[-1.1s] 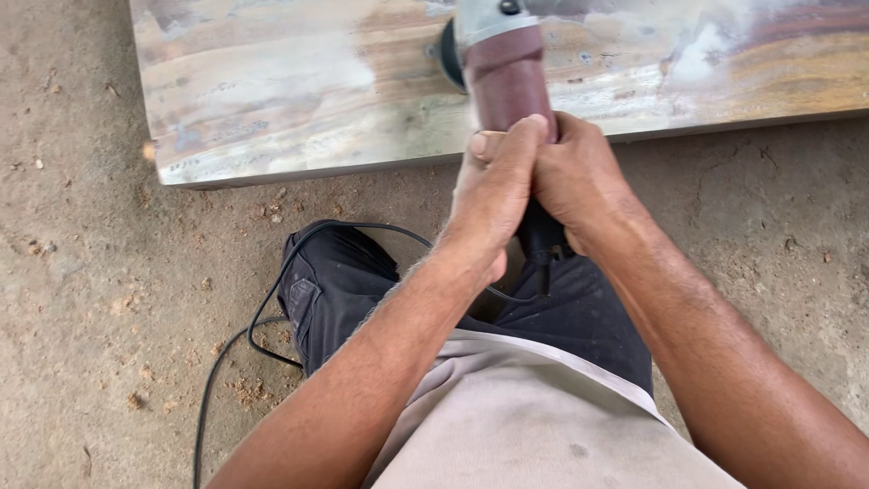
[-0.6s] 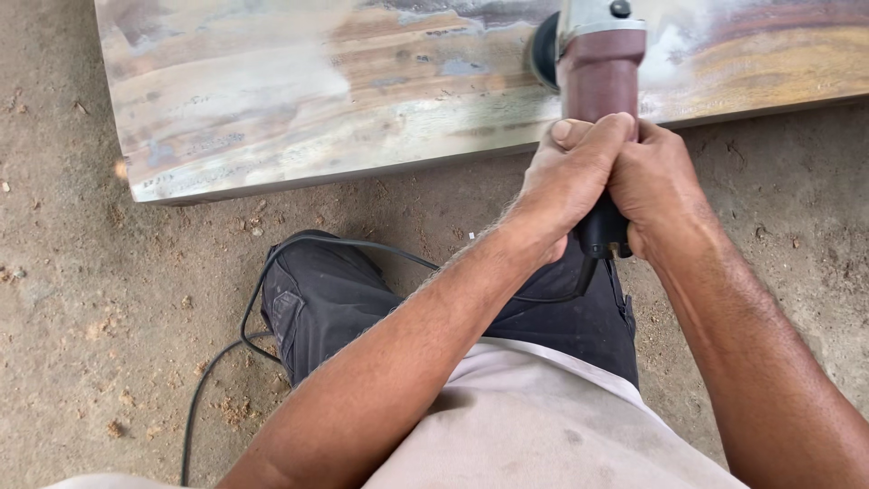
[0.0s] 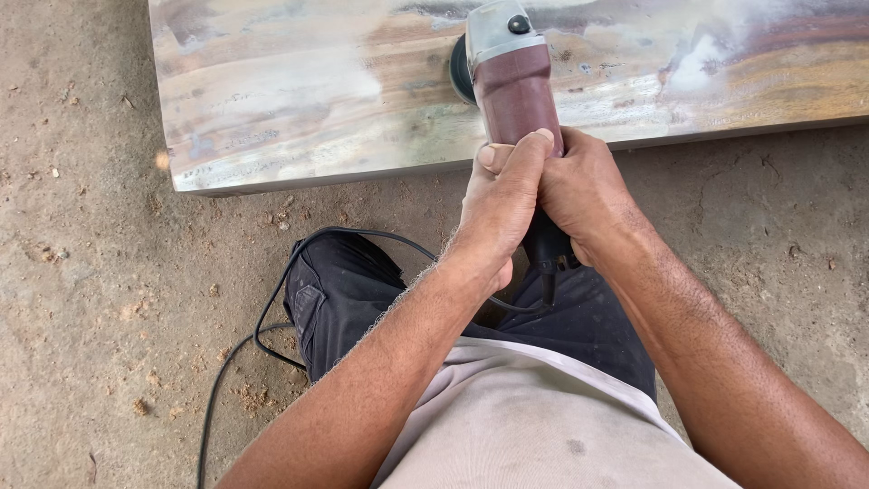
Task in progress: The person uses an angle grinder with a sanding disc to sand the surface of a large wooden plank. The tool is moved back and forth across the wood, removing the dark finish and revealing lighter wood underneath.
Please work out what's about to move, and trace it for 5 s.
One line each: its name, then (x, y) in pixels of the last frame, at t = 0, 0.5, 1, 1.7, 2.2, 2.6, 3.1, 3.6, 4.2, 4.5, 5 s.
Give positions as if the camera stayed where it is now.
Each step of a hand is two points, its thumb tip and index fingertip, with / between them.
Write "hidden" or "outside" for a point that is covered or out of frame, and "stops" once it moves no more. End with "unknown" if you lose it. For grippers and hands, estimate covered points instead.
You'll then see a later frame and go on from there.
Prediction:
maroon corded angle grinder: (523, 129) (656, 139) (564, 133) (497, 106) (497, 107) (557, 81) (648, 116) (761, 73) (770, 27) (695, 27) (446, 59)
left hand: (546, 141)/(528, 143) (685, 150)/(659, 162) (588, 144)/(563, 152) (514, 121)/(518, 135) (515, 122)/(506, 131) (578, 94)/(577, 118) (673, 133)/(638, 143) (802, 94)/(776, 117) (818, 42)/(776, 73) (732, 49)/(672, 62) (466, 61)/(480, 86)
right hand: (502, 151)/(515, 150) (626, 153)/(635, 159) (536, 153)/(554, 151) (495, 138)/(502, 133) (486, 128)/(493, 128) (544, 107)/(552, 108) (617, 132)/(630, 136) (743, 97)/(748, 104) (739, 44)/(734, 61) (666, 49)/(670, 65) (437, 86)/(449, 92)

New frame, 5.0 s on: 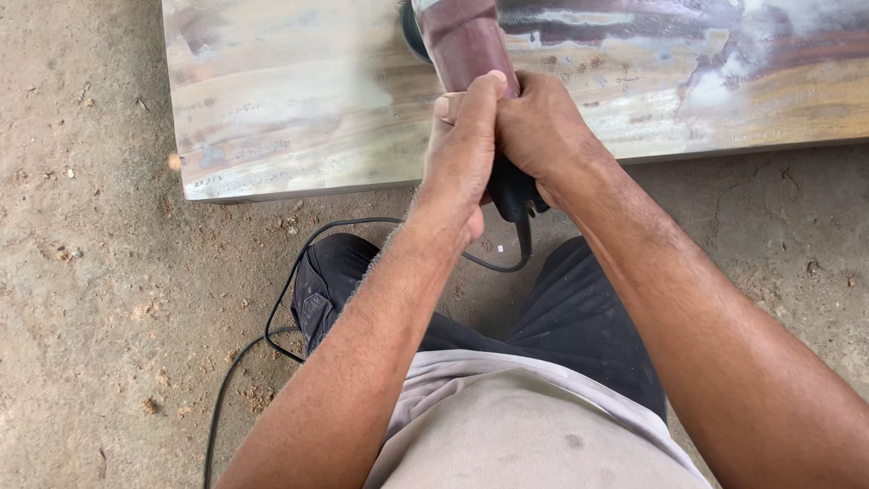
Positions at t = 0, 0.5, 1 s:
maroon corded angle grinder: (479, 76) (796, 67) (766, 69)
left hand: (499, 78)/(510, 101) (833, 86)/(782, 113) (807, 84)/(752, 103)
right hand: (472, 100)/(480, 106) (768, 84)/(764, 105) (743, 93)/(746, 105)

